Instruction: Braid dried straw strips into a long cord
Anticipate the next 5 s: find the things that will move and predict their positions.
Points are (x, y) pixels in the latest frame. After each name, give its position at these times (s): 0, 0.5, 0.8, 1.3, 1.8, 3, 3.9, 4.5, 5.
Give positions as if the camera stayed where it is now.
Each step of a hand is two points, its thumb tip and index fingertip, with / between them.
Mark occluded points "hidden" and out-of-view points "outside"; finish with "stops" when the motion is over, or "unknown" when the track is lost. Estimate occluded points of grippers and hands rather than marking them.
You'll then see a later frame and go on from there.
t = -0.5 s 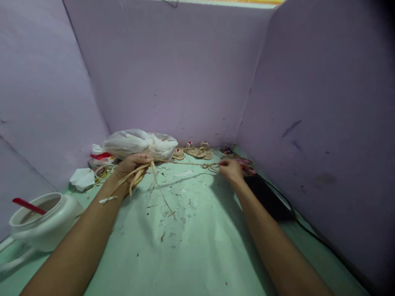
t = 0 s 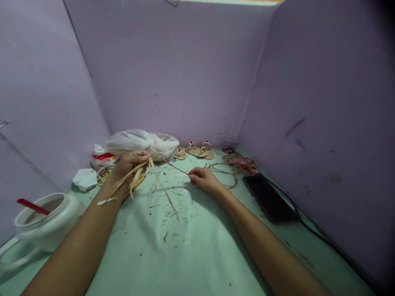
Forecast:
braided straw cord: (180, 170) (192, 180) (191, 168) (180, 176) (176, 177) (179, 177) (178, 179) (199, 178) (197, 165)

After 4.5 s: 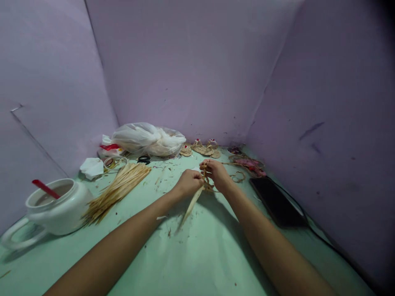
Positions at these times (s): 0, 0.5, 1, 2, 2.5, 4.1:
braided straw cord: (206, 175) (203, 162) (198, 162) (198, 161) (201, 159) (200, 158)
left hand: (200, 181)/(202, 187) (200, 167)/(200, 168) (197, 167)/(195, 167) (194, 167)/(192, 163) (195, 165)/(193, 163) (197, 163)/(197, 164)
right hand: (206, 164)/(205, 164) (202, 157)/(199, 156) (196, 159)/(196, 160) (206, 170)/(206, 173) (209, 158)/(204, 155) (199, 165)/(198, 164)

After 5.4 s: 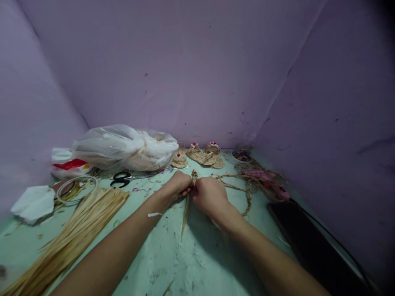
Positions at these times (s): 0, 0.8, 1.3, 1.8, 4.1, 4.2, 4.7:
right hand: (195, 191)/(197, 191) (193, 186)/(192, 188) (204, 175)/(203, 184) (196, 184)/(194, 183) (196, 187)/(198, 190) (199, 190)/(199, 193) (196, 195)/(196, 197)

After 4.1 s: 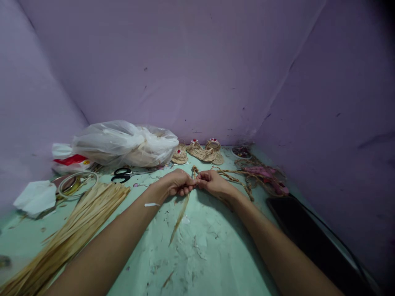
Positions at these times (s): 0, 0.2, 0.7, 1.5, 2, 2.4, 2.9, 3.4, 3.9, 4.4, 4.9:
left hand: (198, 183)/(192, 187) (196, 186)/(192, 189) (193, 186)/(192, 188) (190, 188)/(190, 189) (205, 197)/(205, 194) (199, 193)/(199, 191) (192, 182)/(195, 186) (194, 184)/(195, 186) (192, 186)/(195, 188) (196, 185)/(196, 188) (197, 188)/(193, 188)
right hand: (196, 182)/(198, 186) (199, 185)/(199, 188) (196, 190)/(196, 192) (195, 186)/(196, 187) (198, 187)/(196, 187) (197, 188)/(195, 187) (196, 187)/(197, 186) (195, 185)/(196, 185) (195, 185)/(197, 187) (199, 186)/(199, 185) (203, 189)/(201, 190)

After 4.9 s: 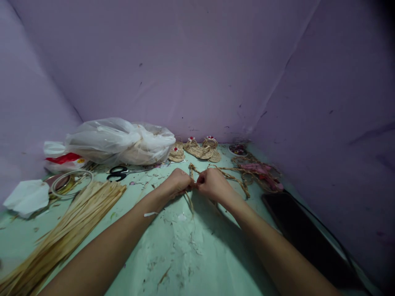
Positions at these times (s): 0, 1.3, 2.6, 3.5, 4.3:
long dried straw strip: hidden hidden (99, 215) (163, 215) (164, 219)
left hand: (193, 186)/(190, 186) (180, 187)/(179, 190) (123, 180)/(126, 182) (183, 180)/(184, 181) (190, 182)/(188, 185)
right hand: (200, 186)/(198, 187) (192, 185)/(193, 185) (191, 186)/(194, 186) (195, 184)/(195, 184) (192, 182)/(192, 183)

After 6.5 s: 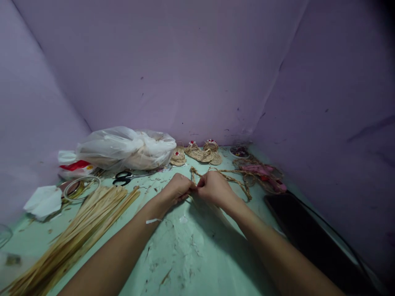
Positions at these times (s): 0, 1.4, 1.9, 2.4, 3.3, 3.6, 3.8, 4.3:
long dried straw strip: hidden hidden (214, 206) (217, 206) (215, 207) (229, 206) (239, 205) (197, 227)

